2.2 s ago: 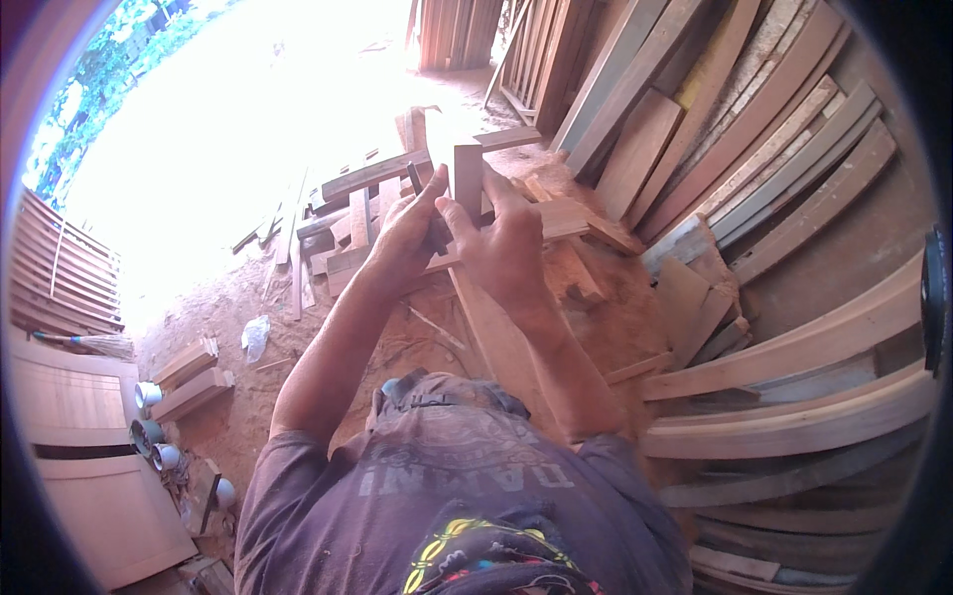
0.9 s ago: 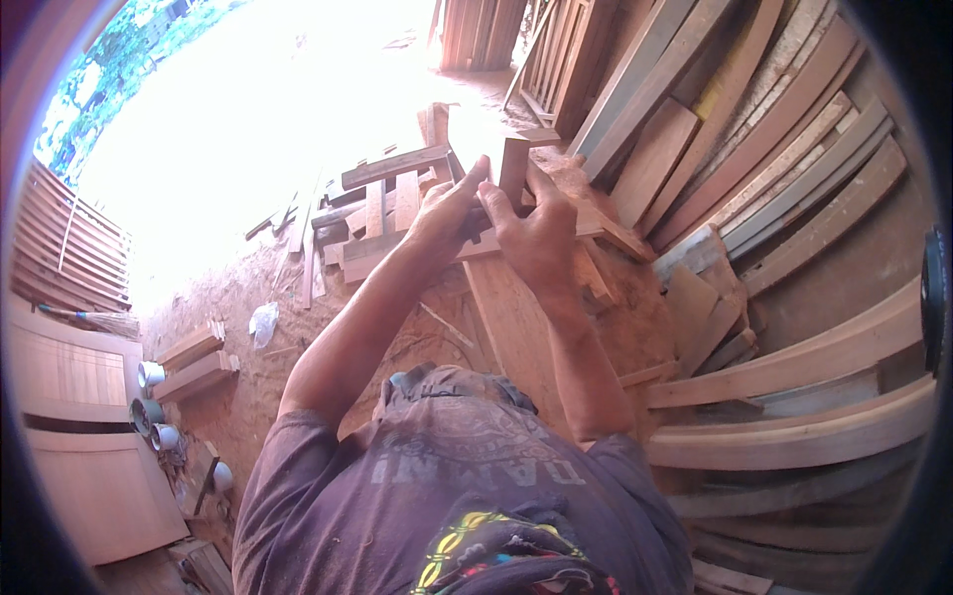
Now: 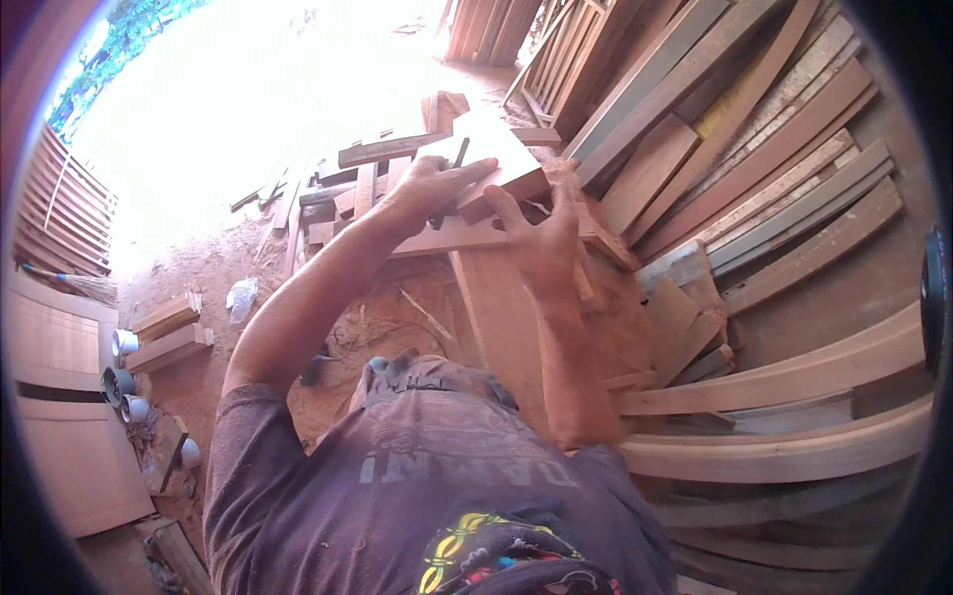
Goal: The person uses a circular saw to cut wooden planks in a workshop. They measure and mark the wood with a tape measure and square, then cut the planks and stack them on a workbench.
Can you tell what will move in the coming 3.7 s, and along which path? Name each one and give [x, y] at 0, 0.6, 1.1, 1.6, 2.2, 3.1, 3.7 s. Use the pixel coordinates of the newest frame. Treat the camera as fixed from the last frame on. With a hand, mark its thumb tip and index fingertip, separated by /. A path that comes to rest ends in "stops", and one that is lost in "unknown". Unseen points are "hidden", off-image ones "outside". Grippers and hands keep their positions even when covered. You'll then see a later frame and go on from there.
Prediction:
wooden plank with thin dark grain lines: [494, 152] [484, 173] [479, 175] [481, 130] [480, 137] [478, 203] [476, 205]
metal try square with dark handle: [460, 156] [456, 198] [462, 224] [449, 159] [444, 160] [400, 240] [360, 247]
red electric hand planer: hidden hidden [571, 442] [571, 442] [571, 442] [571, 442] [580, 481]
left hand: [498, 164]/[465, 188] [483, 210]/[463, 225] [488, 231]/[483, 245] [480, 149]/[485, 177] [474, 158]/[475, 184] [420, 264]/[407, 271] [397, 259]/[380, 262]
right hand: [491, 188]/[518, 173] [535, 191]/[503, 198] [501, 215]/[505, 202] [484, 168]/[495, 148] [475, 176]/[486, 156] [503, 339]/[523, 322] [594, 500]/[589, 510]

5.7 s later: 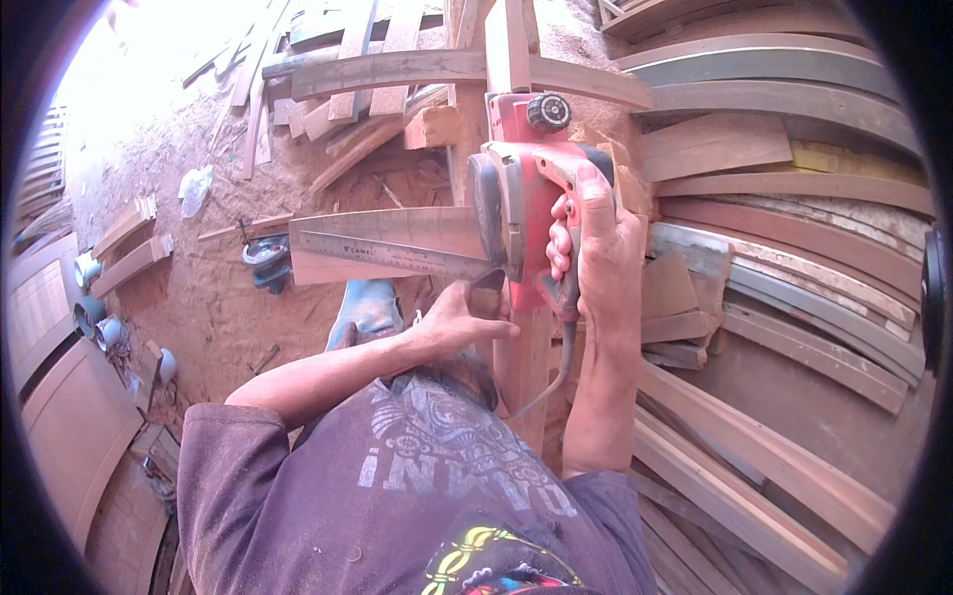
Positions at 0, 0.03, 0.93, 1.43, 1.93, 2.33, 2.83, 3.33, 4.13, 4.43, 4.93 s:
wooden plank with thin dark grain lines: [509, 77] [509, 72] [512, 221] [512, 207] [513, 172] [517, 134] [510, 200] [516, 222] [515, 171] [531, 156] [482, 143]
metal try square with dark handle: [417, 259] [417, 256] [420, 255] [420, 258] [421, 259] [418, 252] [428, 227] [379, 253] [208, 220] [165, 239] [237, 193]
red electric hand planer: [533, 201] [532, 190] [516, 72] [514, 37] [512, 16] outside [595, 349] [538, 437] [525, 428] stops
left hand: [515, 330]/[501, 296] [518, 331]/[503, 294] [523, 323]/[489, 299] [515, 321]/[484, 304] [517, 323]/[495, 307] [520, 315]/[501, 304] [515, 299]/[499, 285] [434, 271]/[414, 271] [251, 200]/[248, 206] [197, 212]/[203, 209] [230, 138]/[264, 153]
right hand: [587, 167]/[561, 215] [587, 161]/[562, 209] [581, 47]/[543, 82] [572, 1]/[548, 45] outside outside [646, 380]/[605, 368] [546, 456]/[535, 461] [506, 236]/[551, 217] [523, 185]/[553, 168] [545, 162]/[518, 136]

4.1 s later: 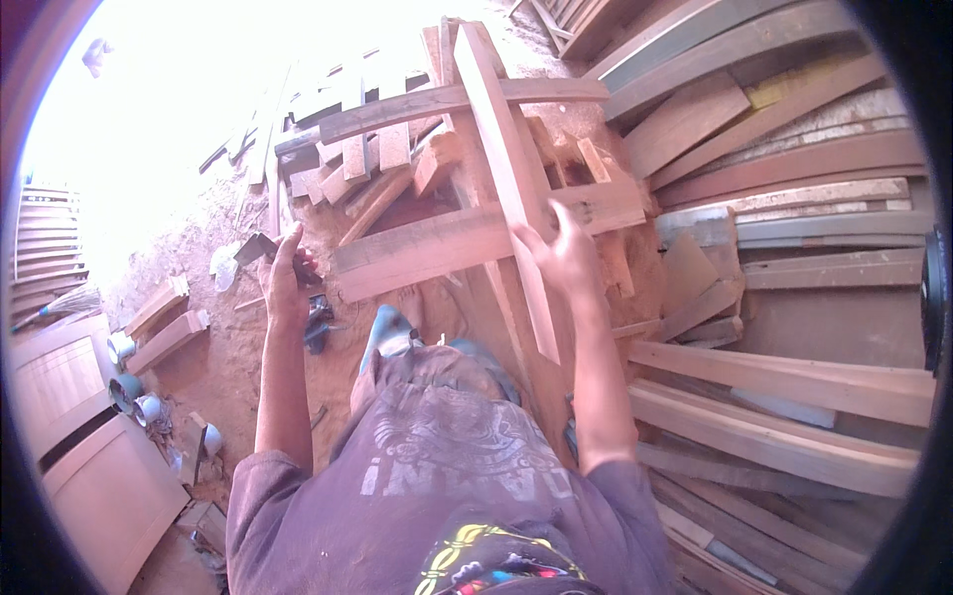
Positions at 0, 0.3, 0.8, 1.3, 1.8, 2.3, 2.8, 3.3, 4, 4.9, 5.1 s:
wooden plank with thin dark grain lines: [514, 171] [524, 162] [483, 160] [486, 194] [470, 150] [479, 163] [479, 163] [479, 163] [479, 163] [477, 191] [489, 227]
wooden plank with a dark knot: [484, 235] [484, 235] [484, 235] [484, 235] [484, 235] [504, 242] [504, 223] [501, 212] [483, 221] [501, 230] [511, 265]
metal try square with dark handle: [259, 248] [217, 270] [282, 230] [309, 214] [294, 181] [286, 224] [319, 235] [311, 220] [270, 227] [280, 233] [273, 251]
left hand: [298, 228]/[293, 237] [247, 244]/[251, 246] [274, 180]/[301, 201] [344, 214]/[340, 222] [331, 169]/[327, 178] [315, 224]/[312, 230] [339, 236]/[341, 246] [334, 220]/[328, 230] [291, 224]/[297, 227] [302, 232]/[308, 238] [298, 256]/[307, 268]
right hand: [521, 225]/[554, 205] [524, 184]/[544, 166] [536, 163]/[509, 147] [525, 202]/[511, 176] [506, 161]/[498, 140] [538, 228]/[545, 233] [530, 219]/[522, 241] [520, 201]/[513, 222] [528, 196]/[529, 205] [619, 156]/[613, 172] [629, 191]/[629, 217]

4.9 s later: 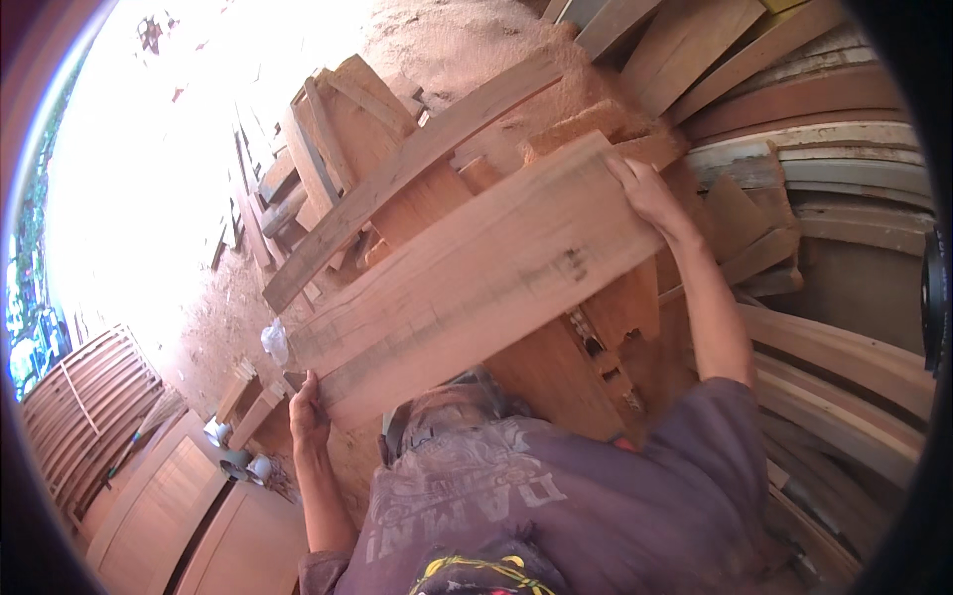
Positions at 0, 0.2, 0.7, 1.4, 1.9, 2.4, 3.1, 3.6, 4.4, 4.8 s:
wooden plank with thin dark grain lines: [454, 256] [480, 296] [464, 285] [478, 267] [471, 267] [464, 276] [441, 296] [434, 285] [450, 287] [450, 287]
wooden plank with a dark knot: [488, 309] [507, 348] [481, 298] [484, 266] [476, 266] [471, 282] [426, 324] [412, 307] [453, 308] [453, 308]
metal try square with dark handle: [293, 381] [296, 401] [282, 384] [262, 358] [249, 376] [251, 401] hidden hidden [287, 374] hidden
left hand: [310, 371]/[319, 369] [317, 396]/[330, 395] [292, 364]/[296, 377] [272, 371]/[281, 374] [267, 389]/[271, 380] [255, 391]/[267, 373] [310, 375]/[302, 374] [310, 356]/[303, 355] [305, 376]/[297, 379] [376, 449]/[367, 437]
right hand: [610, 158]/[610, 170] [633, 205]/[641, 230] [618, 175]/[626, 196] [644, 187]/[634, 165] [648, 188]/[643, 171] [641, 191]/[644, 179] [653, 177]/[652, 160] [653, 164]/[658, 147] [481, 433]/[484, 428] [467, 447]/[479, 438]

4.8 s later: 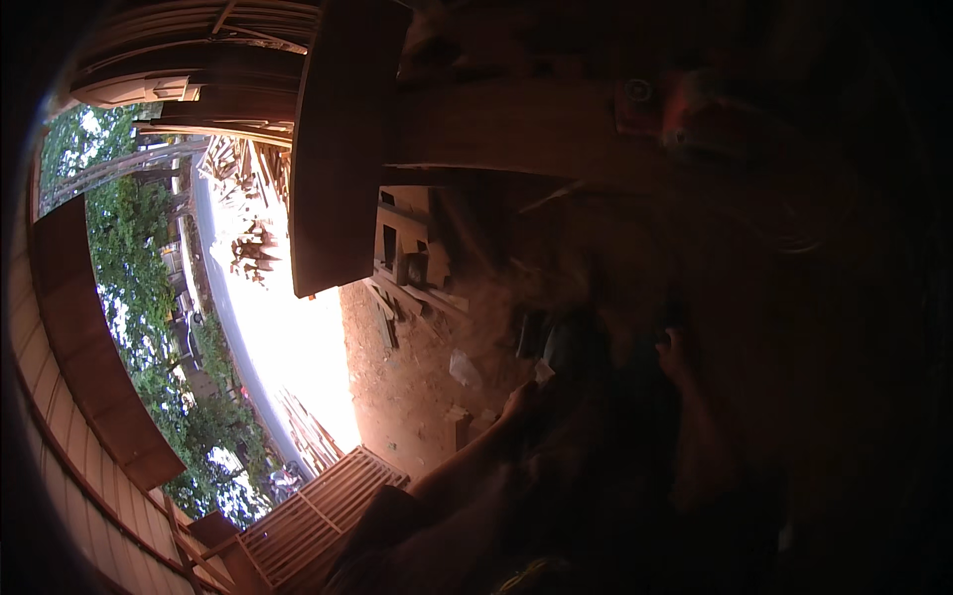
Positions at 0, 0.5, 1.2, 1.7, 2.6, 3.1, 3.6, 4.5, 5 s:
metal try square with dark handle: hidden hidden hidden hidden hidden hidden hidden [380, 294] [374, 321]
right hand: [654, 345]/[666, 328] [631, 354]/[647, 342] [612, 372]/[628, 364] [614, 365]/[626, 363] [610, 363]/[622, 360] [614, 366]/[621, 362] [639, 352]/[651, 344] outside outside

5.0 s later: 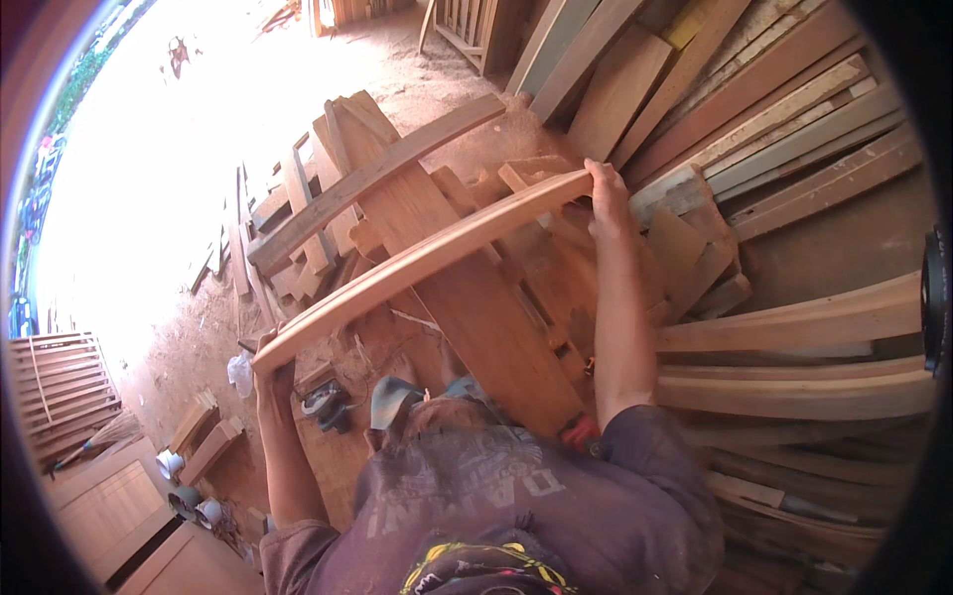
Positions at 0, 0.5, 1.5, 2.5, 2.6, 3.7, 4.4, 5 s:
wooden plank with thin dark grain lines: [427, 265] [435, 287] stops
wooden plank with a dark knot: [421, 253] [481, 315] [474, 339] [567, 457] [567, 473] [546, 577] [533, 580] [540, 570]
metal try square with dark handle: [250, 350] [291, 382] [318, 396] [371, 377] [411, 421] [433, 527] [452, 529] [438, 528]
left hand: [275, 335]/[274, 326] [312, 370]/[304, 369] [348, 399]/[353, 397] [406, 392]/[390, 373] [452, 434]/[434, 412] [499, 531]/[479, 494] [515, 535]/[495, 502] [495, 529]/[485, 495]
right hand: [589, 158]/[587, 162] [604, 225]/[596, 222] [615, 258]/[605, 252] [633, 477]/[650, 446] [622, 475]/[639, 445] [504, 544]/[520, 518] [508, 537]/[518, 510] [504, 537]/[522, 504]

